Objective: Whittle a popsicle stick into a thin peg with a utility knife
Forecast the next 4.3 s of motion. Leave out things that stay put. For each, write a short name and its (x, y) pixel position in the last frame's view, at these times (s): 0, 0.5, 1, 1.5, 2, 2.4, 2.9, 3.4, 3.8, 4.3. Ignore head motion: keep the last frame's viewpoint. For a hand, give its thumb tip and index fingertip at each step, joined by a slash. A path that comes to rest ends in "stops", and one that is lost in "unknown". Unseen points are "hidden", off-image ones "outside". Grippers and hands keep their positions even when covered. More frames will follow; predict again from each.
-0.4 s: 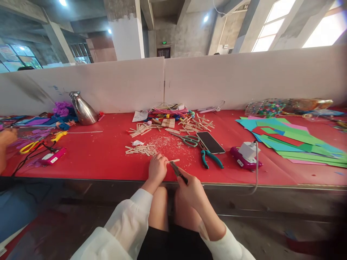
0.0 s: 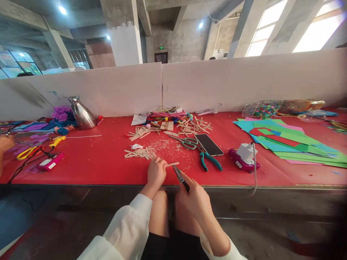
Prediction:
green and black utility knife: (182, 180) (178, 179) (174, 176) (184, 181) (182, 180) (180, 178) (180, 181) stops
right hand: (184, 184)/(179, 172) (182, 184)/(178, 173) (183, 186)/(174, 182) (185, 186)/(182, 173) (183, 184)/(180, 172) stops

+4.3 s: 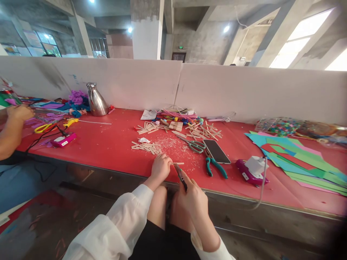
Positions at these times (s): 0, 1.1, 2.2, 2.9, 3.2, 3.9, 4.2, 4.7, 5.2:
green and black utility knife: (182, 178) (187, 179) (185, 179) (181, 176) (184, 176) (189, 176) (190, 181) (186, 182) (184, 182)

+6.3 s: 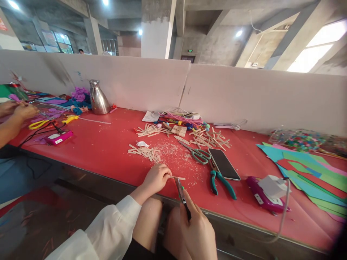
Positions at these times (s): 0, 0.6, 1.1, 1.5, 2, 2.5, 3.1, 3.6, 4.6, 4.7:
green and black utility knife: (183, 198) (185, 199) (182, 199) (177, 189) (182, 191) (194, 203) (186, 199) (185, 198) stops
right hand: (185, 205)/(183, 191) (186, 203)/(184, 192) (186, 204)/(183, 191) (182, 207)/(178, 190) (192, 207)/(179, 189) (194, 212)/(187, 195) (188, 206)/(186, 192) (186, 202)/(180, 192) (185, 206)/(184, 192) (184, 205)/(183, 190)

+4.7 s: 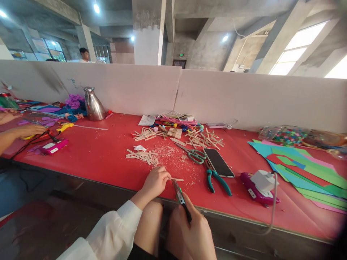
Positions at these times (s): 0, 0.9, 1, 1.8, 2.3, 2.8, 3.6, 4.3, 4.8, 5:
green and black utility knife: (182, 199) (190, 201) (190, 202) (191, 202) (193, 206) (189, 205) (185, 202) (190, 204) (187, 203) (187, 203)
right hand: (183, 206)/(182, 191) (192, 207)/(190, 194) (193, 208)/(189, 195) (193, 208)/(190, 195) (195, 213)/(192, 198) (191, 213)/(187, 198) (190, 215)/(185, 196) (191, 213)/(187, 199) (190, 214)/(186, 197) (187, 211)/(186, 197)

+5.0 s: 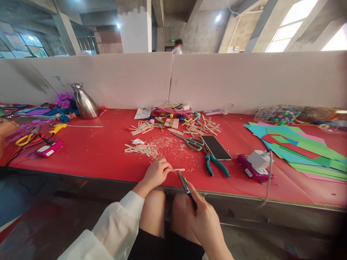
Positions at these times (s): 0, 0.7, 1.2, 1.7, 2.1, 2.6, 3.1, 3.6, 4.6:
green and black utility knife: (187, 189) (188, 191) (186, 189) (186, 190) (178, 180) (185, 185) (188, 189) stops
right hand: (188, 197)/(186, 184) (189, 199)/(189, 185) (187, 195)/(186, 184) (188, 196)/(188, 184) (186, 201)/(181, 183) (194, 201)/(181, 182) (192, 198)/(188, 182) (190, 197)/(188, 182) (190, 195)/(188, 183)

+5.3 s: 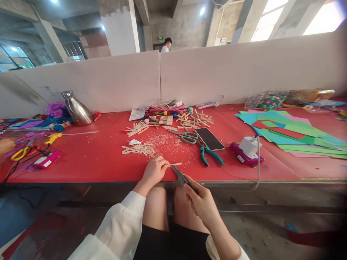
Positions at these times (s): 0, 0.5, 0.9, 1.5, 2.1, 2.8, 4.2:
left hand: (168, 164)/(170, 167) (168, 164)/(169, 167) (168, 165)/(170, 167) (168, 164)/(169, 167) (167, 165)/(169, 167) (168, 165)/(170, 167) (169, 152)/(172, 151)
right hand: (187, 184)/(184, 176) (187, 186)/(186, 175) (184, 185)/(183, 175) (185, 188)/(184, 175) (189, 193)/(178, 175) (196, 190)/(179, 180) (182, 183)/(181, 168)

